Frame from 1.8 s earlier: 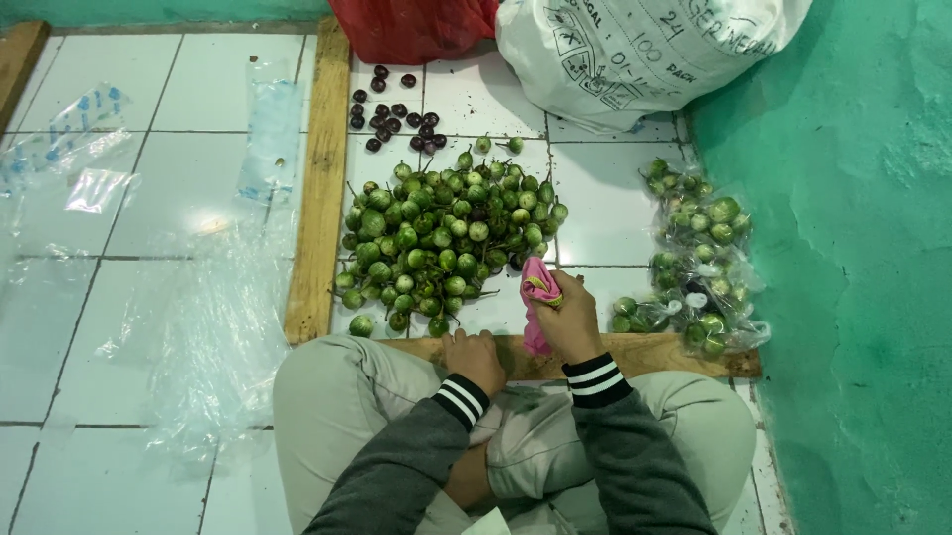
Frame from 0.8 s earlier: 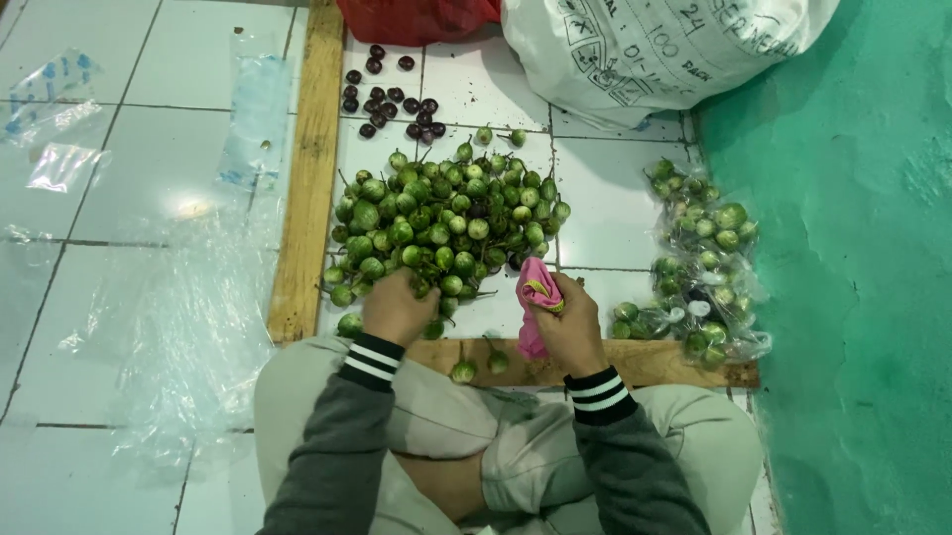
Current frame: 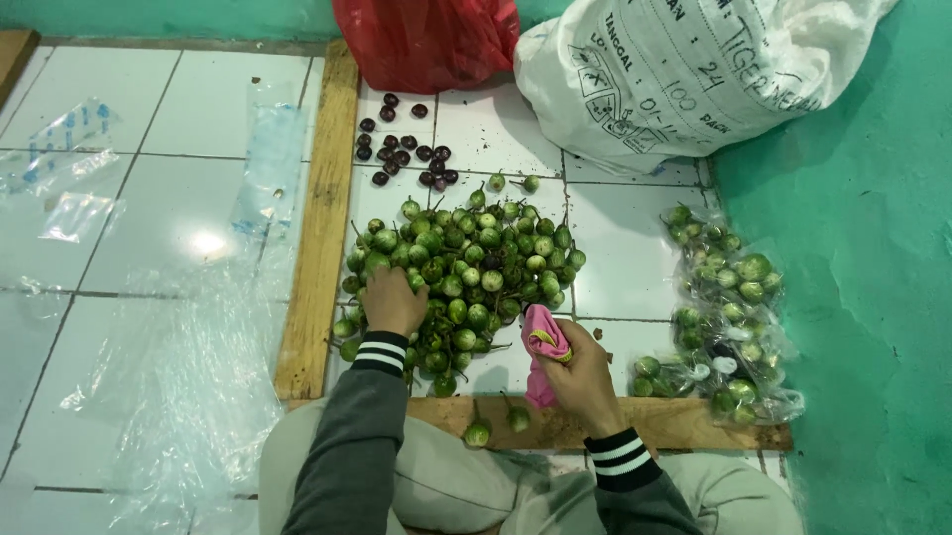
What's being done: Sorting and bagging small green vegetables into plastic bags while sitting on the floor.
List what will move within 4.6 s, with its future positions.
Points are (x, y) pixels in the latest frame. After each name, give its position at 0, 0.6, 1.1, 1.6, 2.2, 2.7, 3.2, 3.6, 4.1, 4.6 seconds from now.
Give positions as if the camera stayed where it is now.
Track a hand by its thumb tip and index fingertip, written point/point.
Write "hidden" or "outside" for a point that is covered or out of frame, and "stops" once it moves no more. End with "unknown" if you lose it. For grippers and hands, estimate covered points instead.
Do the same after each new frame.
pink cloth: (543, 348) (540, 362) (540, 360) (561, 349) (560, 371) (557, 374) (553, 393) (561, 381) (556, 389) (547, 384)
small round green eggplant: hidden hidden hidden (520, 334) (535, 356) (537, 354) (539, 353) (541, 352) (542, 358) hidden
left hand: (425, 288)/(403, 280) (529, 383)/(540, 353) (523, 344)/(529, 324) (508, 333)/(524, 319) (535, 360)/(530, 342) (546, 380)/(543, 349) (538, 372)/(543, 338) (543, 370)/(539, 350) (544, 374)/(544, 340) (539, 364)/(533, 339)
right hand: (531, 349)/(534, 327) (529, 356)/(536, 361) (523, 361)/(535, 316) (560, 325)/(561, 313) (560, 331)/(555, 350) (535, 344)/(557, 364) (538, 324)/(533, 368) (562, 334)/(545, 337) (556, 341)/(552, 374) (542, 348)/(541, 358)

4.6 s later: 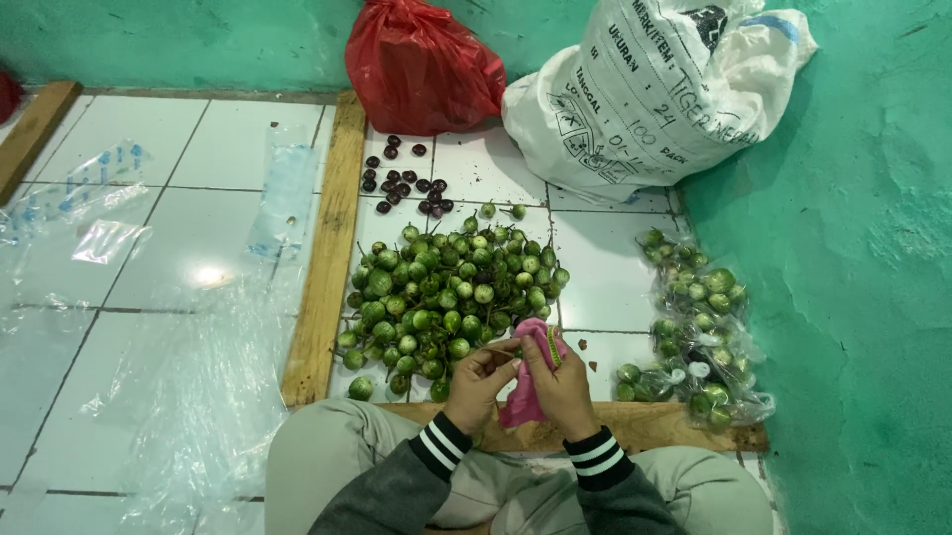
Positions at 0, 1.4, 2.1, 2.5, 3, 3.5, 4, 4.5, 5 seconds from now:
pink cloth: (530, 370) (503, 364) (549, 380) (540, 438) stops
small round green eggplant: hidden hidden (480, 376) (467, 388) (481, 402) (482, 414) (483, 426) hidden hidden
left hand: (525, 359)/(519, 338) (492, 352)/(498, 361) (483, 361)/(474, 362) (485, 383)/(474, 378) (492, 405)/(484, 383) (474, 419)/(462, 393) (467, 414)/(451, 391) (467, 411)/(453, 389) (394, 376)/(382, 362)
right hand: (527, 343)/(526, 355) (495, 381)/(498, 350) (536, 359)/(550, 348) (532, 429)/(548, 409) (487, 398)/(490, 402) (483, 415)/(498, 413) (489, 434)/(493, 421) (491, 428)/(494, 424) (476, 423)/(493, 417)

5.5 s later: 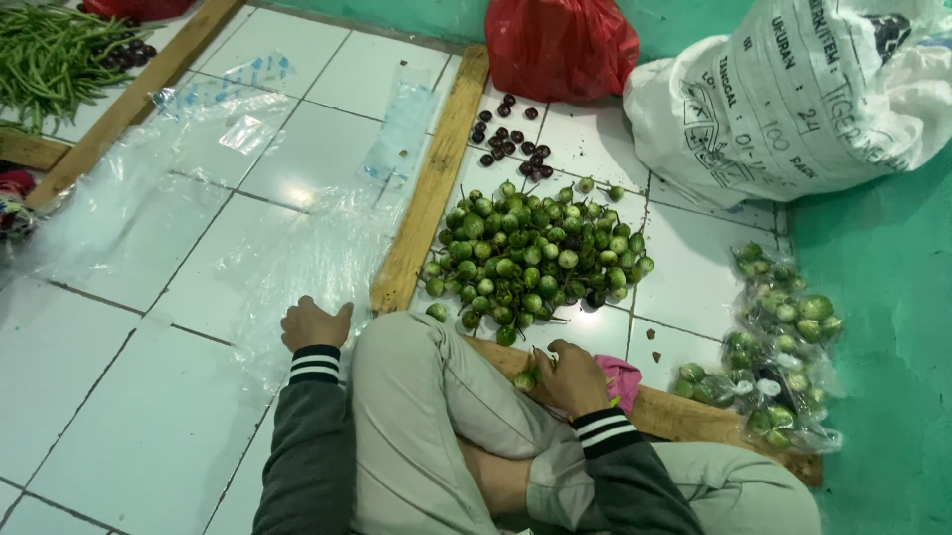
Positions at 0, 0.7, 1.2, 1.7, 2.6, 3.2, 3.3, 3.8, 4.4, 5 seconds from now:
small clear plastic bag: hidden (324, 273) (505, 306) (570, 297) (591, 315) (608, 302) (609, 310) (613, 299) (584, 321) (590, 326)
left hand: (347, 306)/(310, 307) (307, 303)/(307, 294) (430, 322)/(458, 321) (494, 257)/(501, 245) (596, 308)/(600, 307) (598, 310)/(587, 340) (601, 321)/(609, 326) (580, 310)/(584, 340) (570, 309)/(560, 323) (577, 326)/(567, 326)
right hand: (538, 353)/(551, 353) (539, 352)/(548, 352) (585, 318)/(577, 318) (655, 313)/(654, 321) (598, 319)/(585, 318) (615, 311)/(642, 321) (602, 315)/(616, 326) (620, 326)/(617, 330) (584, 327)/(588, 327) (603, 326)/(581, 327)

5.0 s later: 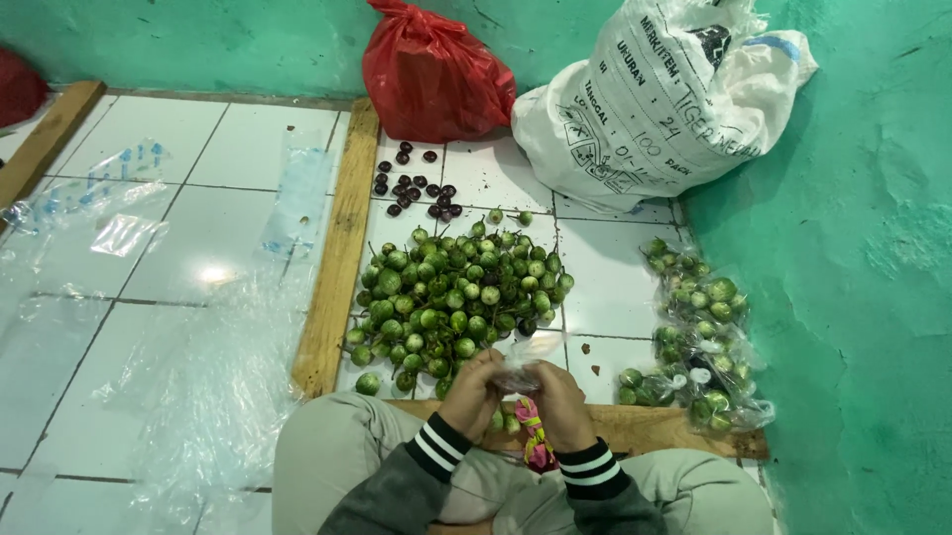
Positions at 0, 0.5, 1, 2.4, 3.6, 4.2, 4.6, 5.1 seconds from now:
small clear plastic bag: (518, 367) (522, 363) (520, 348) (494, 335) (508, 349) (507, 356) stops
left hand: (506, 369)/(496, 373) (521, 374)/(512, 353) (516, 367)/(512, 381) (463, 334)/(467, 337) (491, 356)/(497, 339) (487, 352)/(494, 347) (492, 352)/(500, 347) (484, 347)/(490, 343)
right hand: (531, 364)/(509, 371) (537, 356)/(530, 361) (544, 366)/(544, 349) (485, 436)/(490, 402) (500, 365)/(515, 344) (502, 374)/(511, 348) (513, 378)/(522, 354) (541, 356)/(530, 352)

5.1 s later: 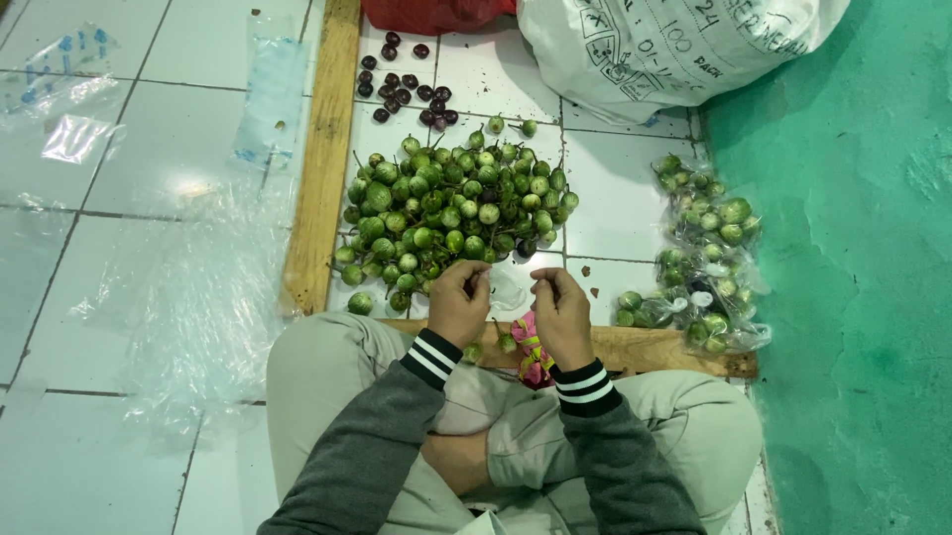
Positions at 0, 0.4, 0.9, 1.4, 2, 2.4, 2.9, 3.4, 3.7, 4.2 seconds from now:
small clear plastic bag: (507, 288) (499, 290) (496, 290) (504, 293) (504, 298) (491, 297) (497, 300) (502, 305) stops
small round green eggplant: (507, 343) (507, 332) (507, 318) (507, 303) hidden hidden hidden hidden hidden hidden
small round green eggplant: (472, 352) (472, 352) (472, 352) (472, 352) (472, 352) (472, 352) (468, 353) (508, 309) stops
left hand: (484, 273)/(490, 268) (480, 275)/(485, 273) (477, 275)/(480, 272) (490, 277)/(495, 275) (488, 298)/(492, 286) (469, 284)/(477, 277) (482, 287)/(486, 280) (494, 286)/(496, 281) (502, 297)/(508, 289) (498, 294)/(505, 291)
right hand: (544, 283)/(533, 279) (512, 343)/(508, 337) (501, 351)/(498, 346) (512, 289)/(504, 286) (498, 297)/(502, 286) (493, 347)/(500, 342) (470, 369)/(465, 346) (500, 319)/(519, 312) (512, 307)/(524, 325) (520, 322)/(527, 307)

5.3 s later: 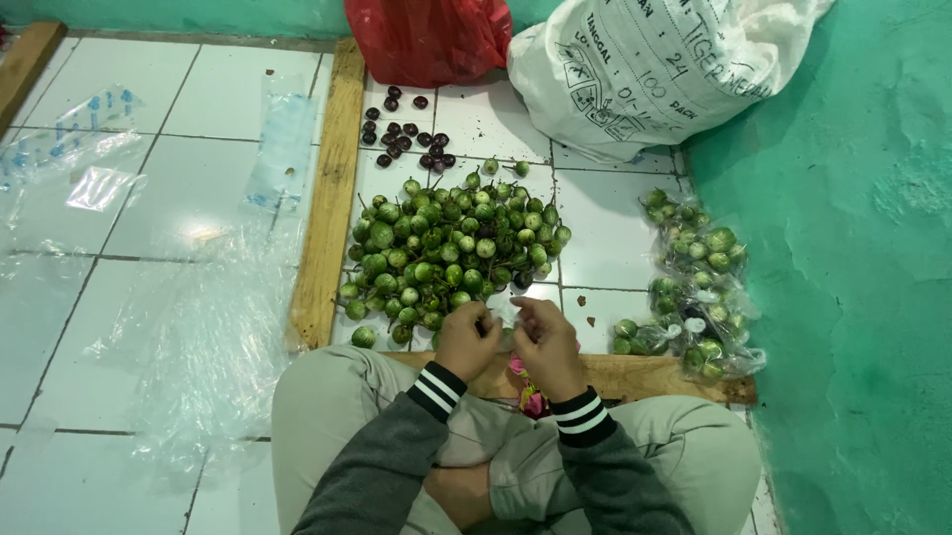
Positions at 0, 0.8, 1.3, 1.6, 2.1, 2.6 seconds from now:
small clear plastic bag: (506, 324) (513, 324) (511, 330) (520, 337) (532, 339) (544, 354)
left hand: (495, 320)/(486, 332) (488, 316)/(484, 327) (500, 323)/(497, 335) (514, 343)/(531, 340) (522, 344)/(544, 338) (523, 359)/(543, 368)
right hand: (521, 330)/(510, 303) (540, 322)/(527, 306) (508, 345)/(498, 315) (524, 309)/(513, 316) (561, 297)/(542, 302) (578, 286)/(573, 287)

